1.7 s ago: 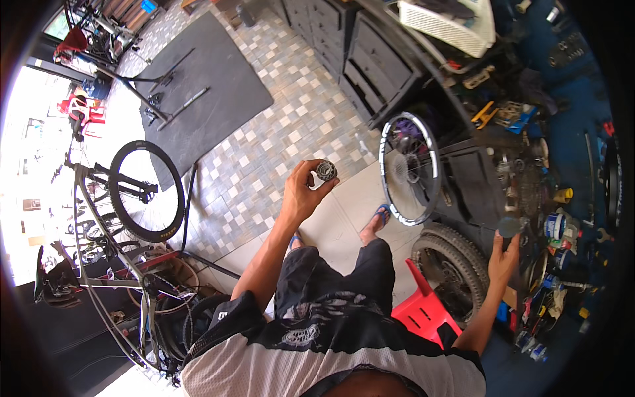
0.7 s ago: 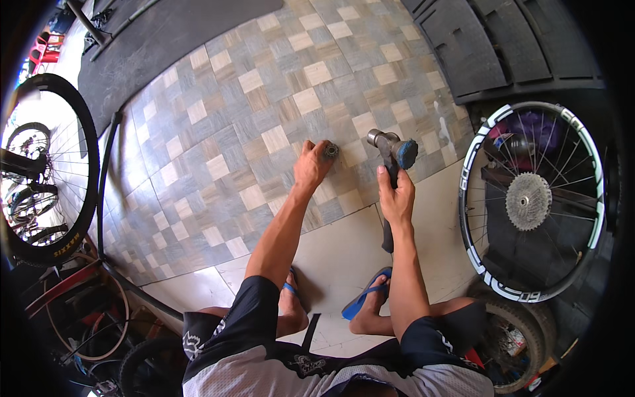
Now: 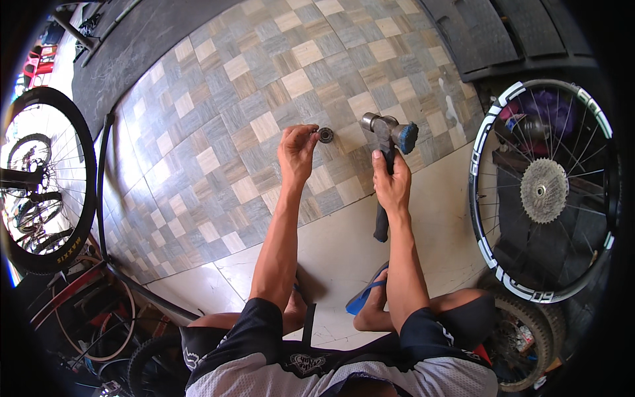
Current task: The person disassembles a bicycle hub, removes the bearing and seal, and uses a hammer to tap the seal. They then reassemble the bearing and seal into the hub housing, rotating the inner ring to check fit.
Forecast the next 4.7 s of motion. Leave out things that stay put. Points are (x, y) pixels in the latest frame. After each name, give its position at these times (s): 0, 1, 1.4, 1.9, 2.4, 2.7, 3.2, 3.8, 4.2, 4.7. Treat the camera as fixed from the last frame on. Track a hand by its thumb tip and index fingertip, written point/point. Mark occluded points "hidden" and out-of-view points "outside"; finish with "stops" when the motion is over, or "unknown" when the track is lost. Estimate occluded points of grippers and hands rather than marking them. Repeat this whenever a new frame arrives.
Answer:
hammer with blue-capped head and black handle: (386, 167) (369, 156) (361, 159) (370, 154) (367, 156) (355, 161) (399, 169) (399, 176) stops
small metal punch rod: (314, 131) (319, 141) (318, 142) (319, 143) (320, 144) (320, 144) (315, 146) (309, 148) (304, 149) (288, 153)
left hand: (317, 135)/(314, 128) (328, 137)/(327, 128) (328, 138)/(326, 127) (329, 139)/(328, 128) (329, 140)/(329, 130) (327, 141)/(327, 129) (325, 142)/(308, 124) (314, 134)/(339, 140) (313, 146)/(315, 144) (306, 156)/(301, 136)
right hand: (374, 154)/(373, 154) (354, 149)/(362, 137) (346, 154)/(356, 140) (358, 149)/(367, 140) (353, 152)/(362, 140) (347, 157)/(355, 148) (387, 159)/(397, 144) (330, 157)/(344, 126) (327, 147)/(334, 128) (319, 153)/(317, 135)

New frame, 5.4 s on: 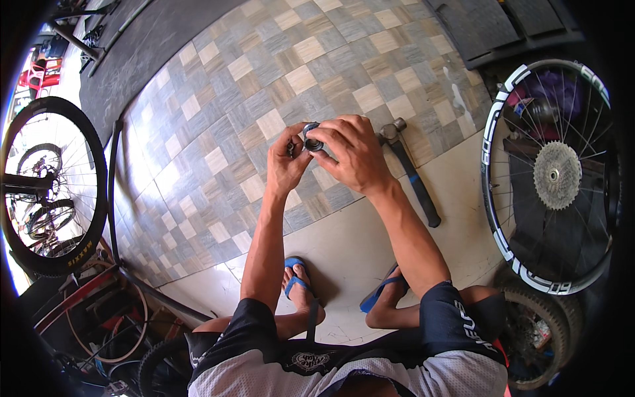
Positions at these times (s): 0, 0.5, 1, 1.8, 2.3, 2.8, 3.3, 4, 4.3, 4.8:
hammer with blue-capped head and black handle: (408, 167) (408, 167) (408, 167) (408, 167) (408, 167) (407, 166) (407, 167) (405, 164) (387, 151) (349, 142)
dark cylindrical freehub body: (314, 139) (314, 131) (314, 128) (326, 130) (325, 132) (325, 132) (326, 132) (326, 133) (326, 132) hidden
small metal punch rod: (291, 148) (289, 148) (290, 148) (293, 149) (297, 133) (311, 131) (317, 134) (314, 139) stops
left hand: (313, 148)/(308, 126) (313, 144)/(306, 125) (315, 142)/(306, 126) (306, 149)/(302, 136) (303, 134)/(300, 124) (317, 132)/(314, 122) (323, 135)/(321, 124) stops
right hand: (319, 154)/(310, 133) (320, 146)/(317, 129) (320, 143)/(321, 132) (322, 139)/(325, 119) (340, 138)/(355, 109) (387, 156)/(404, 136) (386, 158)/(402, 138) (392, 157)/(403, 140) (377, 147)/(383, 139) (341, 144)/(350, 126)

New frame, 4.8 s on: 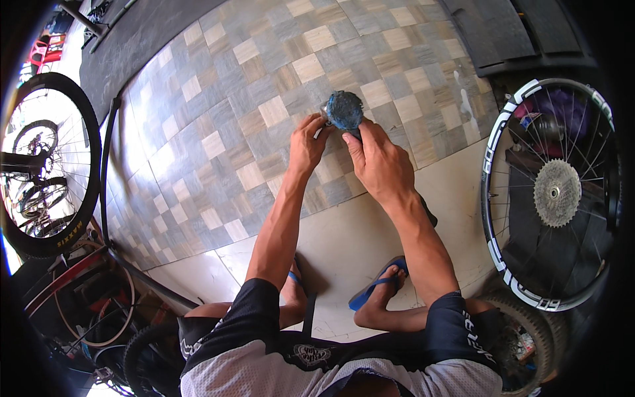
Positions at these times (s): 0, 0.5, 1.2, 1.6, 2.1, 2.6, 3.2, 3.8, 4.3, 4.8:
hammer with blue-capped head and black handle: (355, 137) (355, 138) (397, 141) (411, 136) (567, 271) hidden hidden hidden hidden hidden
small metal punch rod: (319, 132) (319, 130) (276, 118) hidden hidden hidden hidden hidden hidden hidden
left hand: (329, 128)/(328, 120) (328, 128)/(328, 117) (294, 114)/(290, 105) (335, 126)/(326, 109) unknown
right hand: (346, 138)/(357, 120) (348, 139)/(358, 127) (389, 137)/(397, 129) (403, 131)/(410, 124) (571, 286)/(574, 258) unknown

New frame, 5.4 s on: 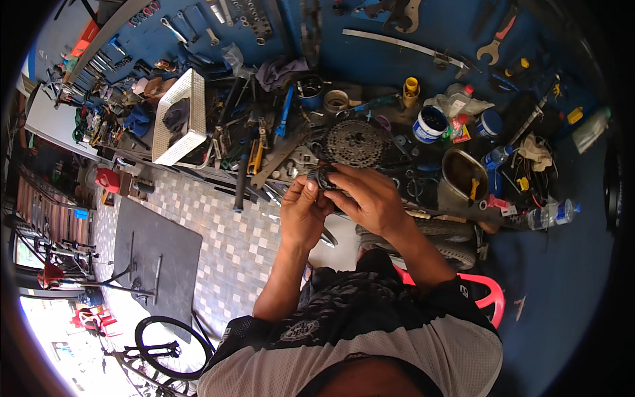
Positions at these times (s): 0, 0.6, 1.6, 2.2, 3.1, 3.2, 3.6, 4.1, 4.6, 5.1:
dark cylindrical freehub body: (322, 179) (349, 166) (368, 176) (400, 173) (415, 165) (421, 162) (420, 153) (387, 161) (381, 162) (375, 161)
left hand: (309, 181)/(315, 180) (326, 170)/(348, 165) (276, 167)/(277, 159) (309, 157)/(308, 144) (413, 180)/(414, 163) (415, 177)/(419, 159) (419, 169)/(419, 140) (397, 175)/(388, 153) (387, 175)/(371, 155) (381, 173)/(367, 151)
right hand: (331, 197)/(333, 177) (350, 182)/(355, 153) (367, 186)/(371, 172) (402, 186)/(401, 163) (424, 172)/(412, 160) (428, 168)/(415, 158) (425, 164)/(415, 148) (395, 180)/(394, 165) (391, 201)/(396, 181) (390, 197)/(396, 178)

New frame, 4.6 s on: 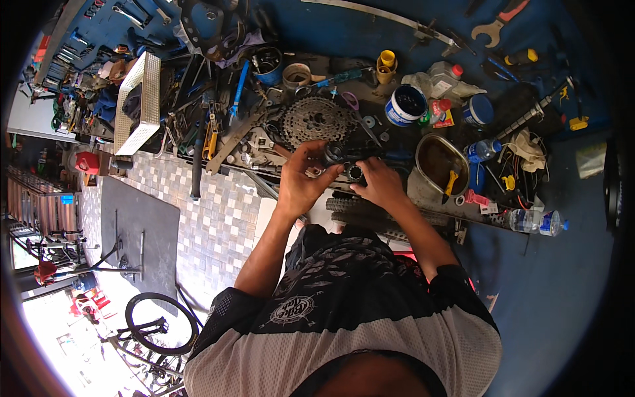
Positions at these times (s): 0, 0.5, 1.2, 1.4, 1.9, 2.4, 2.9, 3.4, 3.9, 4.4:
dark cylindrical freehub body: (334, 153) (325, 154) (327, 155) (323, 155) (323, 158) (323, 161) (323, 164) stops
round steel ball bearing: (355, 173) (356, 172) (341, 150) (338, 150) (334, 156) (326, 162) (326, 166) (326, 171) (325, 171) (330, 166)
left hand: (340, 169)/(324, 145) (332, 168)/(315, 143) (332, 170)/(318, 144) (330, 171)/(317, 145) (329, 173)/(319, 145) (327, 177)/(315, 144) (329, 182)/(313, 147) (331, 186)/(314, 148) (329, 186)/(315, 149) (329, 181)/(308, 150)
right hand: (354, 187)/(361, 165) (353, 182)/(361, 162) (351, 173)/(334, 134) (347, 174)/(329, 134) (345, 179)/(327, 138) (335, 188)/(319, 136) (331, 193)/(320, 138) (333, 199)/(319, 146) (333, 199)/(318, 146) (329, 197)/(331, 136)

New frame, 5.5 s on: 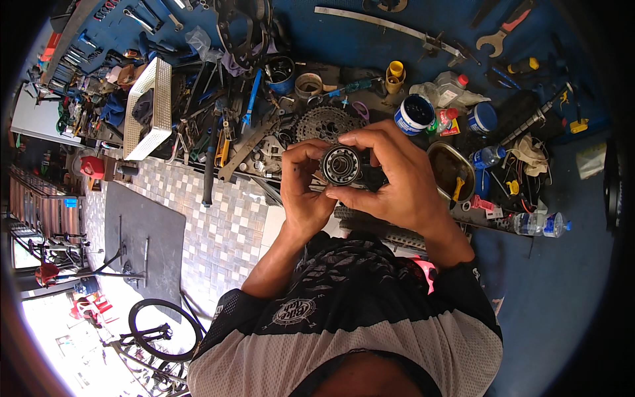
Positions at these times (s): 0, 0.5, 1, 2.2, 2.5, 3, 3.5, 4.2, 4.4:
round steel ball bearing: (341, 165) (342, 167) (342, 171) (339, 174) (335, 171) (335, 177) (336, 177) (332, 172) (335, 172)
right hand: (335, 196)/(349, 138) (336, 199)/(349, 137) (344, 193)/(344, 151) (341, 191)/(346, 161) (338, 199)/(348, 156) (361, 178)/(357, 151) (348, 176)/(348, 159) (340, 192)/(348, 139) (335, 203)/(344, 142)

